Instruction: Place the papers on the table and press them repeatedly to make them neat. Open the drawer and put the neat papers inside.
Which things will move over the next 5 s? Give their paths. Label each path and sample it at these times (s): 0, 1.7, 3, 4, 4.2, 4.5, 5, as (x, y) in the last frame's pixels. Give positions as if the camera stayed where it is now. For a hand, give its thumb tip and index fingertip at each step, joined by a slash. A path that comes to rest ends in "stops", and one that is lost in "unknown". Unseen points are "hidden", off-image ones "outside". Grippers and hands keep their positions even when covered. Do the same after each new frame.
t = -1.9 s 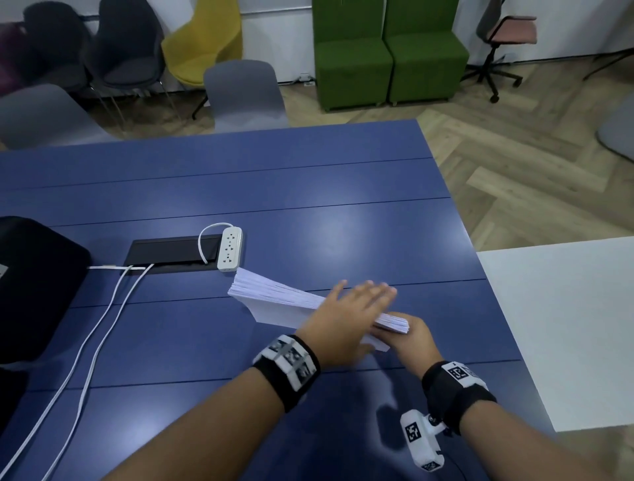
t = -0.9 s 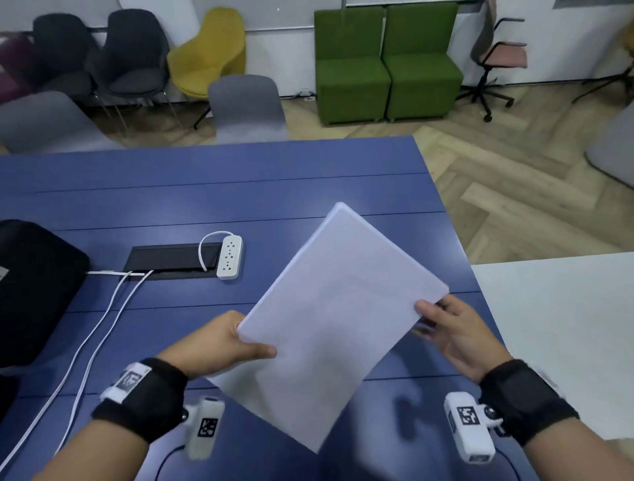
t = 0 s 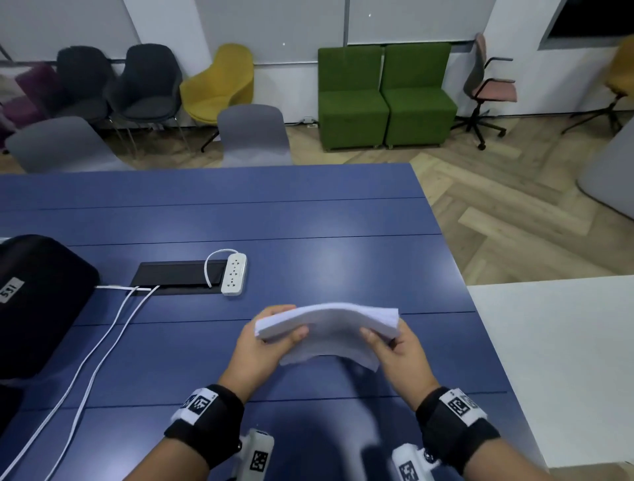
stack of white papers: (329, 330) (328, 308) (353, 323) (468, 358) (518, 403) outside outside
left hand: (304, 334)/(295, 314) (393, 331)/(394, 265) (324, 321)/(325, 317) (403, 400)/(410, 396) (461, 413)/(466, 422) (621, 426)/(608, 440) outside
right hand: (366, 333)/(367, 319) (367, 324)/(364, 310) (386, 329)/(380, 319) (504, 403)/(488, 380) (563, 455)/(546, 426) outside outside

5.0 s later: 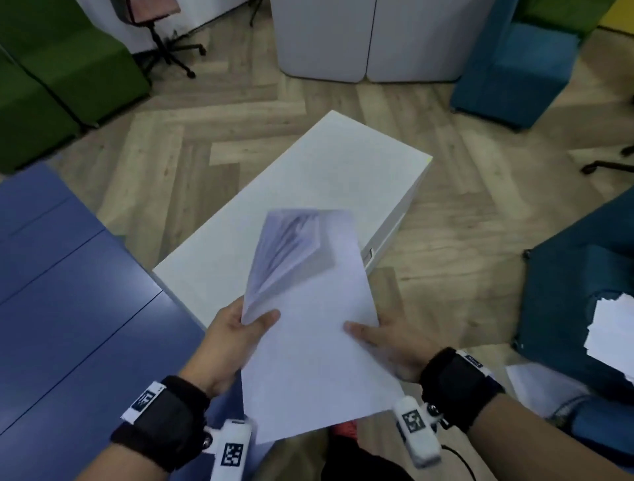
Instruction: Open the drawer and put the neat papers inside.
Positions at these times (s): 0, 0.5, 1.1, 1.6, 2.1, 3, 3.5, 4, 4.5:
stack of white papers: (312, 327) (288, 262) (289, 277) (315, 309) (324, 321) (374, 369) (366, 356) (336, 337) (337, 344)
white cabinet drawer: (388, 232) (388, 232) (377, 249) (402, 263) (414, 288) (379, 282) stops
left hand: (273, 313)/(277, 297) (268, 273)/(262, 263) (273, 285)/(270, 273) (296, 308)/(294, 298) (302, 318)/(302, 308) (344, 375)/(348, 367) (333, 369)/(338, 363) (329, 360)/(329, 359) (320, 410)/(323, 416)
right hand: (349, 327)/(333, 320) (368, 277)/(365, 283) (350, 286)/(350, 286) (390, 316)/(389, 316) (420, 328)/(419, 325) (394, 347)/(381, 338) (380, 331)/(374, 327) (352, 311)/(343, 301) (348, 311)/(346, 306)

